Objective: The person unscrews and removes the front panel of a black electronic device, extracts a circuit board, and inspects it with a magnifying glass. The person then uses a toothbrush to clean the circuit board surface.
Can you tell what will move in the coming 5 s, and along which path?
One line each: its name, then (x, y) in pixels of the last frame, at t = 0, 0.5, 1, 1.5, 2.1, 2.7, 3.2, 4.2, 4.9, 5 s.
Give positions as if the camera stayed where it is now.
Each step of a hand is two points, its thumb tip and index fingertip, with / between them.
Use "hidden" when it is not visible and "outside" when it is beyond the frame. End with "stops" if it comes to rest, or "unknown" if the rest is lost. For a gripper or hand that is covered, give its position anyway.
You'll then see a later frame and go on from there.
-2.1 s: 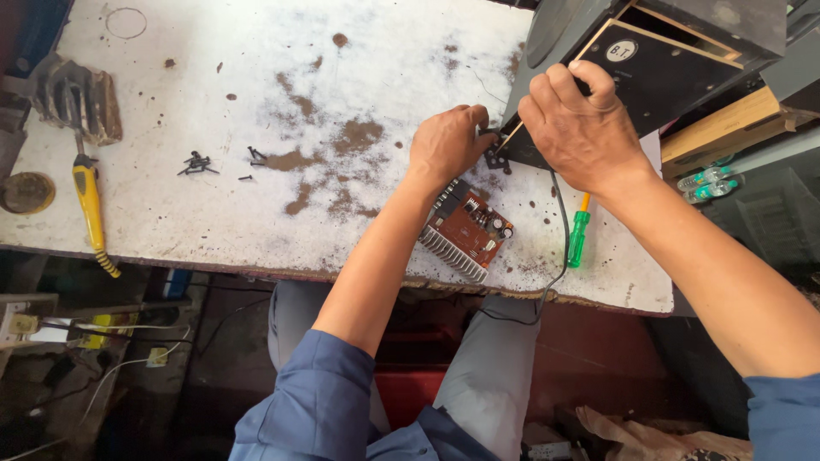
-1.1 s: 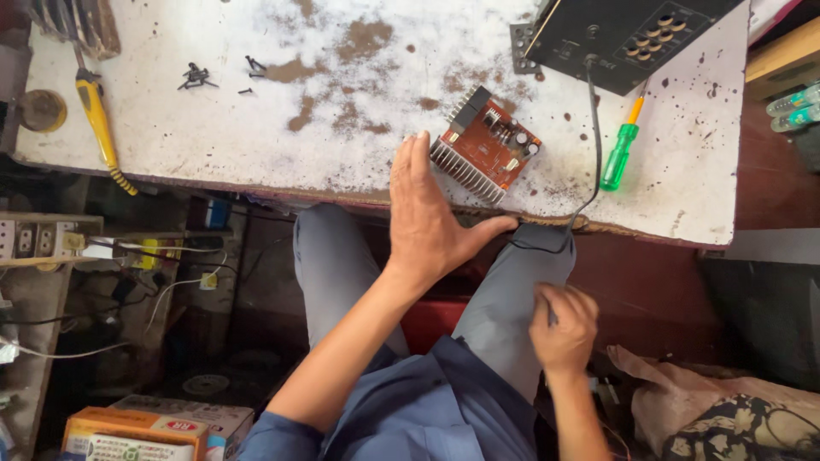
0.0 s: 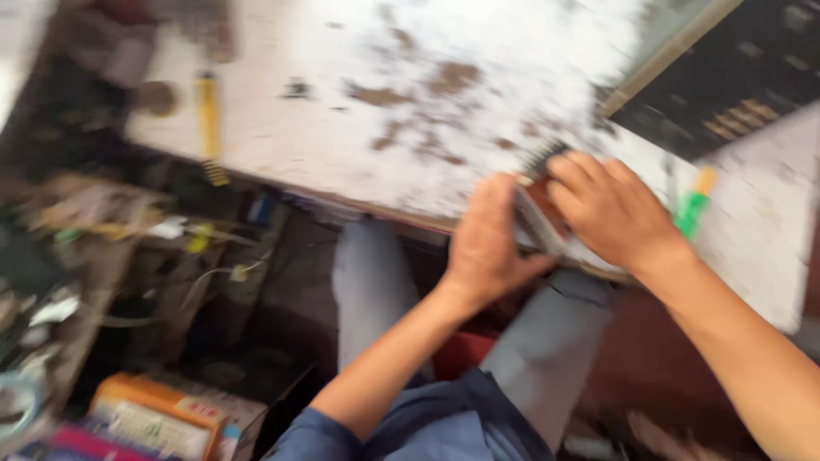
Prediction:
circuit board with heatsink: (545, 202) (557, 206) (498, 172) (507, 165) (552, 183) (550, 186) (550, 183) (585, 175) (584, 186) (579, 185)
left hand: (552, 251)/(511, 173) (559, 261)/(509, 193) (510, 223)/(447, 154) (511, 219)/(452, 147) (541, 239)/(499, 164) (539, 240)/(497, 167) (547, 234)/(499, 157) (559, 235)/(528, 132) stops

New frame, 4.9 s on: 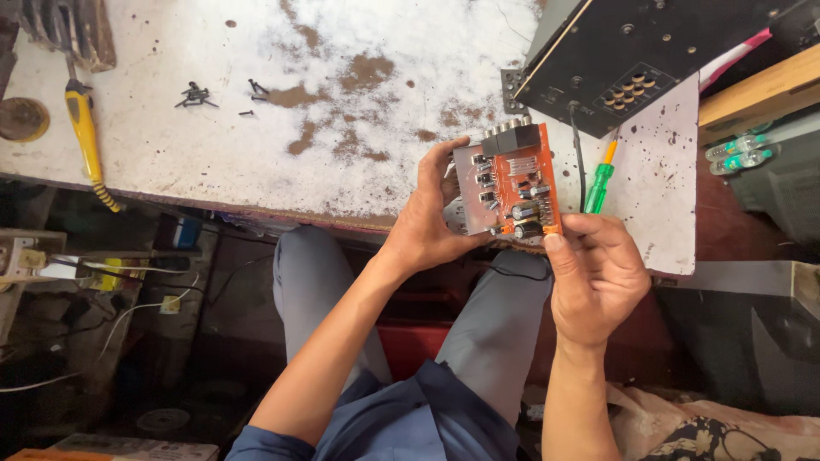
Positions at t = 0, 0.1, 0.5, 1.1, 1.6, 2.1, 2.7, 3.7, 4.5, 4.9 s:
circuit board with heatsink: (509, 183) (504, 182) (509, 188) (506, 187) (507, 188) (510, 190) (548, 230) (555, 233) (561, 234) (556, 238)
left hand: (493, 237)/(454, 138) (495, 235)/(453, 137) (491, 236)/(456, 141) (496, 233)/(455, 142) (493, 238)/(455, 145) (493, 245)/(460, 145) (496, 255)/(545, 159) (502, 222)/(539, 189) stops
right hand: (554, 237)/(573, 219) (550, 239)/(569, 221) (553, 243)/(571, 227) (551, 244)/(569, 229) (546, 246)/(567, 232) (543, 249)/(562, 236) (526, 298)/(668, 209) (494, 273)/(617, 249) (505, 277)/(624, 254) (493, 281)/(612, 255)

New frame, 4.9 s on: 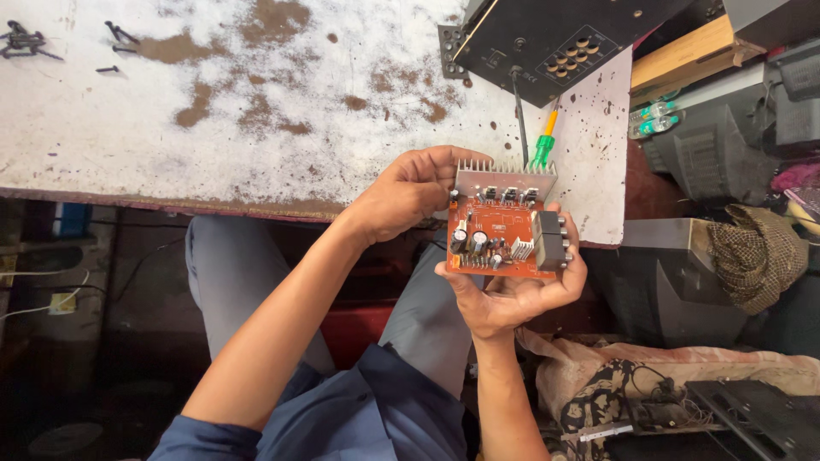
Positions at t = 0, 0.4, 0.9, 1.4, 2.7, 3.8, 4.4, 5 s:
circuit board with heatsink: (509, 220) (505, 223) (506, 224) (507, 223) (509, 213) (405, 130) (395, 117) (399, 119)
left hand: (447, 205)/(487, 168) (451, 200)/(489, 165) (451, 201)/(487, 165) (454, 200)/(488, 165) (445, 206)/(491, 165) (377, 141)/(380, 82) (327, 68)/(375, 78) (327, 72)/(376, 79)
right hand: (442, 272)/(568, 239) (439, 274)/(568, 247) (438, 272)/(566, 251) (441, 277)/(562, 251) (459, 274)/(562, 238) (441, 152)/(476, 97) (448, 136)/(454, 97) (454, 138)/(459, 110)

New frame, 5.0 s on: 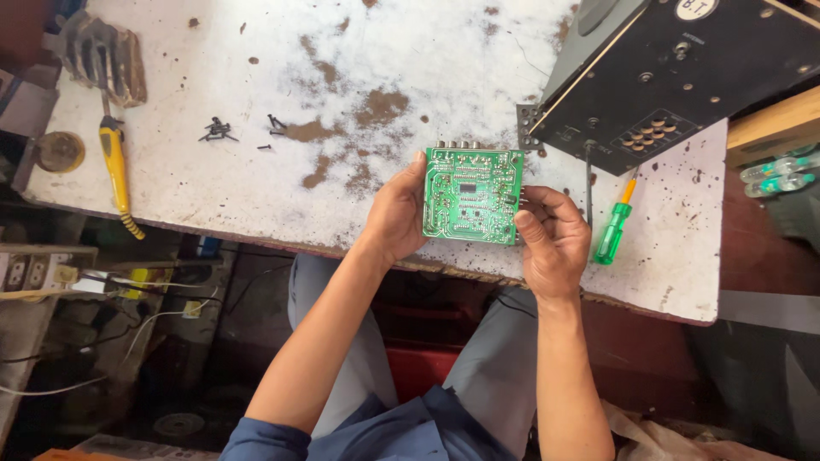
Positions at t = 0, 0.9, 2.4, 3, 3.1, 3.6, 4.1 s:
left hand: (417, 156)/(456, 161) (425, 164)/(456, 158) (408, 212)/(395, 172) (379, 324)/(360, 281) (376, 311)/(358, 271) (322, 294)/(362, 276) (320, 292)/(362, 277)
right hand: (521, 215)/(527, 191) (527, 212)/(530, 195) (518, 248)/(514, 244) (372, 262)/(386, 245) (367, 232)/(382, 221) (364, 287)/(371, 267) (390, 299)/(386, 292)

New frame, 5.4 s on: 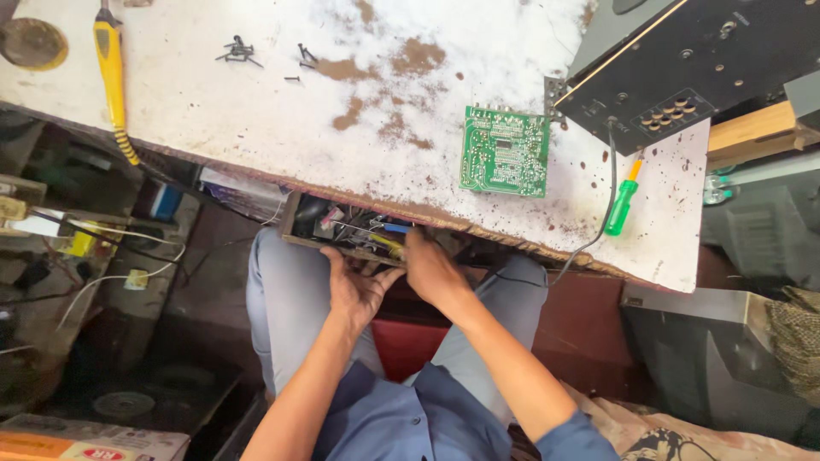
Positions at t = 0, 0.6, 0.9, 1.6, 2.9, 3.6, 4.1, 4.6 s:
circuit board with heatsink: (505, 151) (505, 151) (505, 151) (505, 151) (505, 151) (500, 169) (492, 216) (492, 216)
black magnifying glass: hidden hidden hidden hidden (350, 287) (406, 169) (409, 161) (492, 229)
small yellow screwdriver: (387, 242) (477, 305) (448, 292) (331, 233) (405, 340) (541, 159) (648, 222) (572, 202)
left hand: (322, 247)/(367, 239) (352, 207)/(372, 207) (346, 217)/(365, 224) (374, 291)/(377, 279) (374, 319)/(378, 300) (416, 213)/(381, 209) (413, 209)/(388, 198) (505, 278)/(489, 264)
right hand: (404, 254)/(412, 243) (486, 305)/(485, 299) (441, 283)/(433, 284) (302, 243)/(332, 223) (387, 356)/(390, 330) (504, 234)/(532, 124) (635, 207)/(609, 207) (564, 196)/(559, 189)

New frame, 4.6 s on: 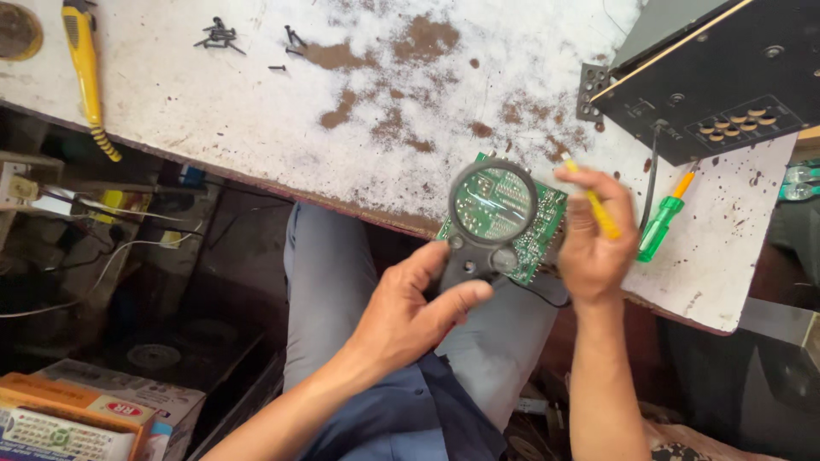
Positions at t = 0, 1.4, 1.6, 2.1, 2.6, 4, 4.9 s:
black magnifying glass: (483, 230) (508, 226) stops
small yellow screwdriver: (592, 201) (557, 232) (556, 237) (541, 228) stops
left hand: (487, 293)/(476, 270) (491, 277)/(483, 256) stops
right hand: (582, 194)/(579, 181) (525, 213)/(542, 204) (518, 210)/(532, 199) (507, 220)/(525, 192) (502, 221)/(521, 191) (509, 218)/(524, 196) (508, 217)/(524, 195)

